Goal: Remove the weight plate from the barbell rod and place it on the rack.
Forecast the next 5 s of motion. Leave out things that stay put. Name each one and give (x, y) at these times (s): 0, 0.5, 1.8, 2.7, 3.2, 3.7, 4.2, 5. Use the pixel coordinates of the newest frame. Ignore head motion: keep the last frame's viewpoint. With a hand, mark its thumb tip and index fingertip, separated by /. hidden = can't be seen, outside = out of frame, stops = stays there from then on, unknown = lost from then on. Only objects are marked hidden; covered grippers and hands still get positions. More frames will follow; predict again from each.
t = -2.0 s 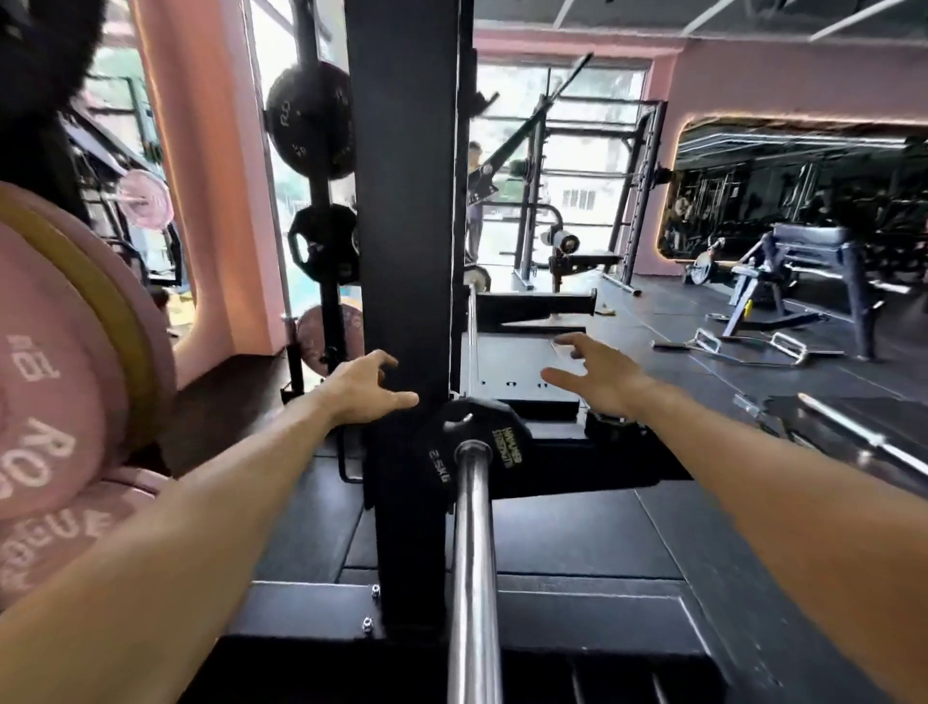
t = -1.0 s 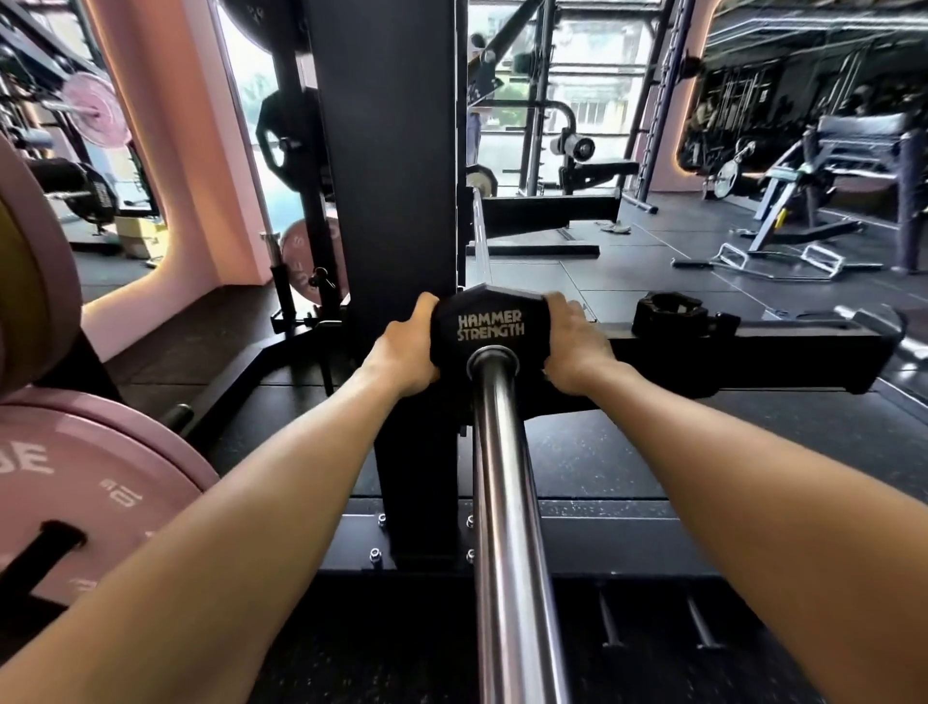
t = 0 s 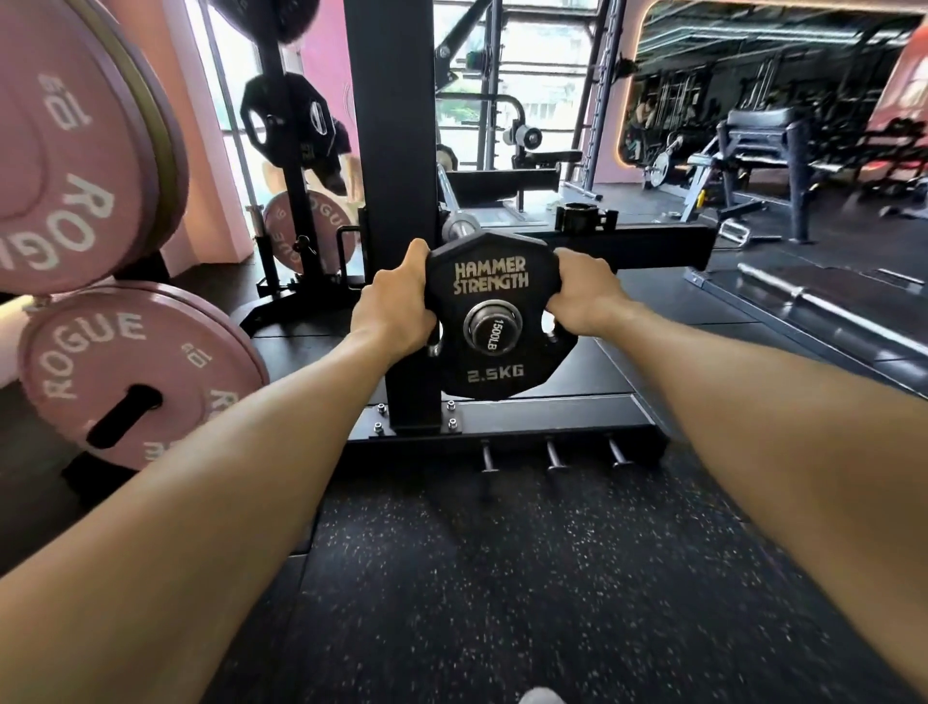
black 2.5 kg Hammer Strength weight plate: (493, 316) (511, 294) hidden hidden outside outside outside outside
left hand: (418, 304)/(425, 269) (416, 257)/(431, 209) unknown
right hand: (552, 293)/(547, 283) (583, 264)/(576, 251) unknown

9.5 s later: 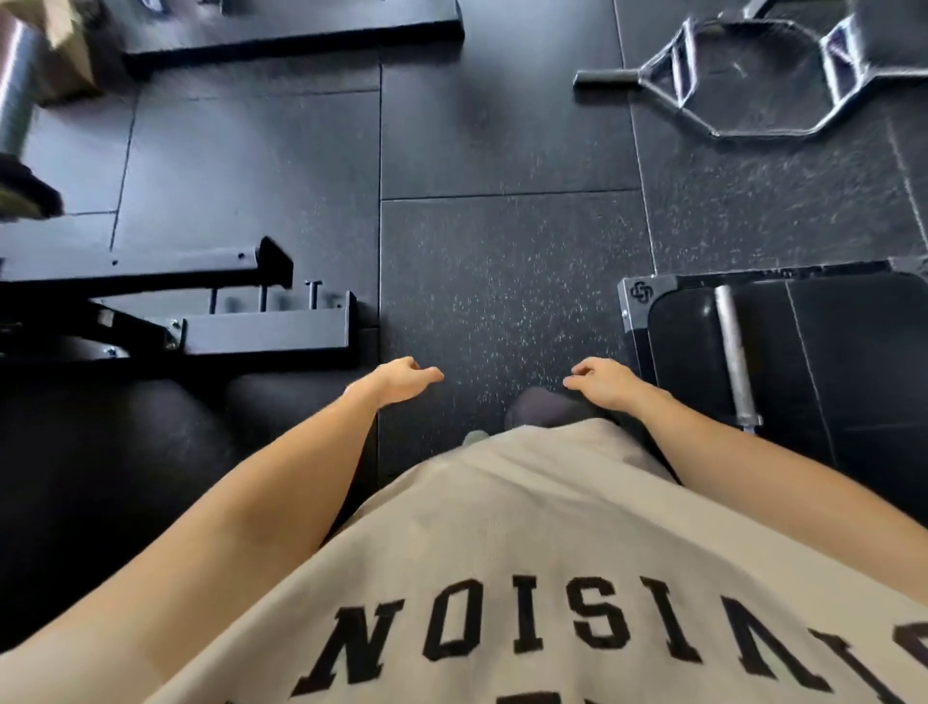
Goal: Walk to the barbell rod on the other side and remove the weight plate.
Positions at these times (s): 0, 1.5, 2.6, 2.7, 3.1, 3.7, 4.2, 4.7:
left hand: (443, 367)/(418, 368) outside outside outside outside outside outside/(3, 126) (11, 164)/(30, 178)
right hand: (562, 376)/(569, 369) outside outside outside outside outside outside outside

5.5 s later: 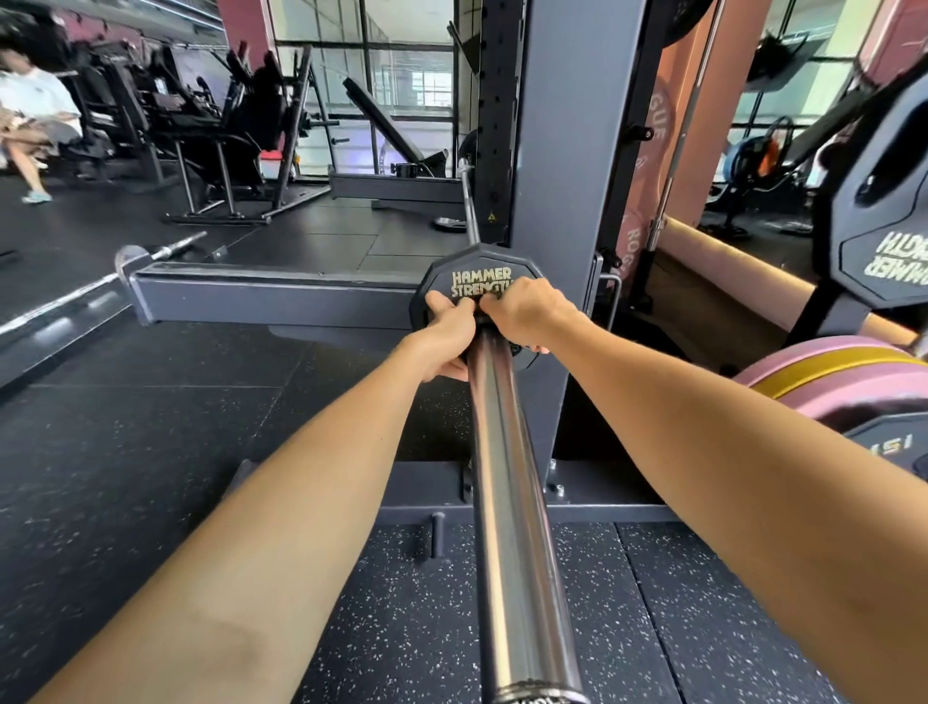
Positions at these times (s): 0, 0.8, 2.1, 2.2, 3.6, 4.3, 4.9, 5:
black barbell collar clamp: (490, 315) (491, 321) (547, 676) outside (278, 240) (285, 260) stops
left hand: (467, 297)/(461, 313) (471, 297)/(460, 313) (492, 610)/(477, 631) (506, 642)/(482, 676) (266, 253)/(229, 199) (280, 284)/(252, 236) (278, 308)/(249, 257) (278, 327)/(252, 271)
right hand: (485, 295)/(512, 326) (518, 290)/(520, 338) (610, 585)/outside (618, 622)/outside (312, 225)/(331, 234) (314, 251)/(336, 260) (289, 302)/(316, 259) (286, 321)/(313, 269)

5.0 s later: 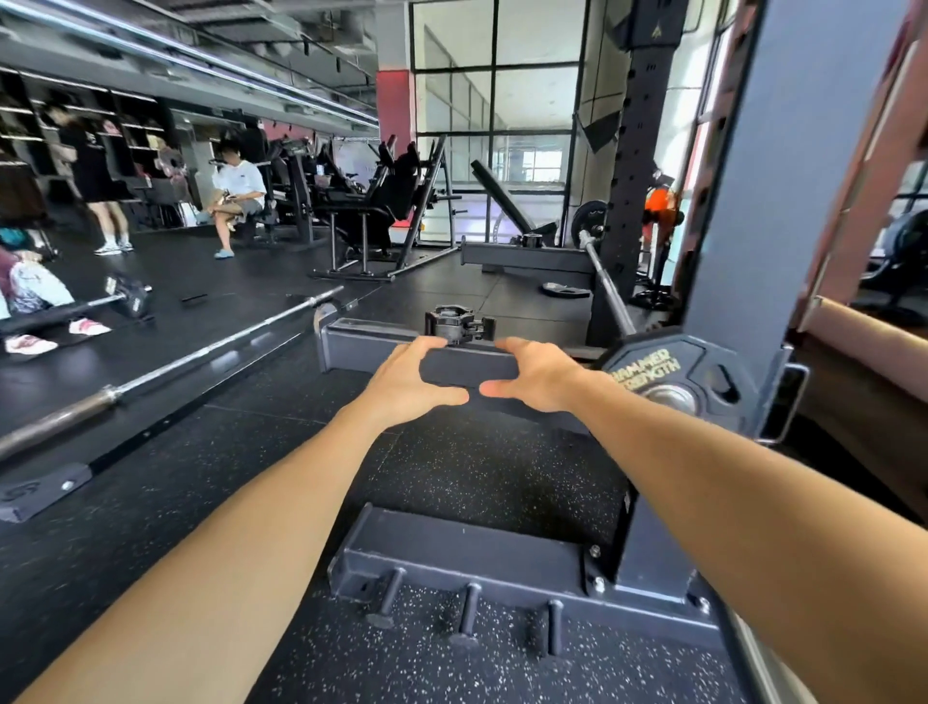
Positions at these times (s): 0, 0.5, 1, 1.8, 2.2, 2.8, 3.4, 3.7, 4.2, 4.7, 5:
black 2.5 kg Hammer Strength weight plate: (671, 395) (671, 395) (665, 401) (675, 432) (727, 548) outside outside outside (916, 332) outside outside
left hand: (468, 391)/(447, 336) (668, 421)/(620, 347) (626, 428)/(593, 369) (597, 424)/(596, 369) (615, 535)/(618, 456) outside/(666, 641) outside outside/(727, 517) (700, 282)/(739, 249) outside outside
right hand: (477, 386)/(497, 338) (712, 416)/(728, 359) (726, 374)/(739, 358) (770, 428)/(761, 407) (869, 554)/(849, 523) outside outside outside outside outside outside

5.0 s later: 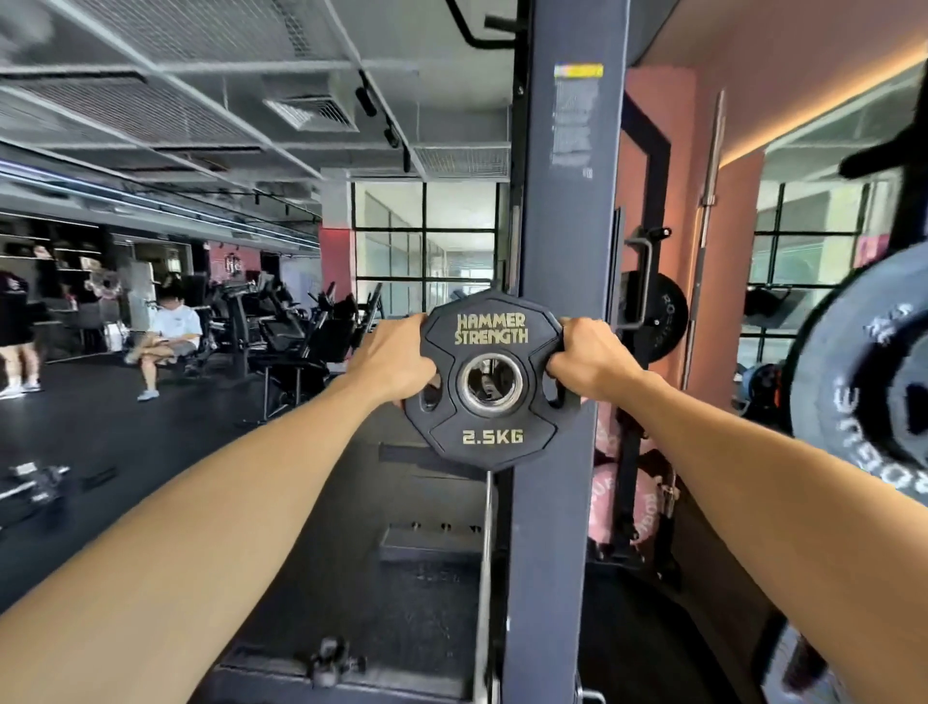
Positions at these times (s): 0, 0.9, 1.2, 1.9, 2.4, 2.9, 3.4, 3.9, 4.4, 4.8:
black 2.5 kg Hammer Strength weight plate: (492, 380) (679, 307) outside outside outside outside outside stops
left hand: (417, 362)/(425, 334) (613, 268)/(625, 243) (870, 310)/(881, 293) outside outside outside/(921, 352) outside/(907, 347) outside/(916, 360) (765, 378)/(683, 337) (504, 408)/(461, 358)
right hand: (566, 361)/(557, 359) (826, 272)/(816, 277) outside outside outside outside outside outside (900, 377)/(857, 343) (648, 378)/(639, 343)

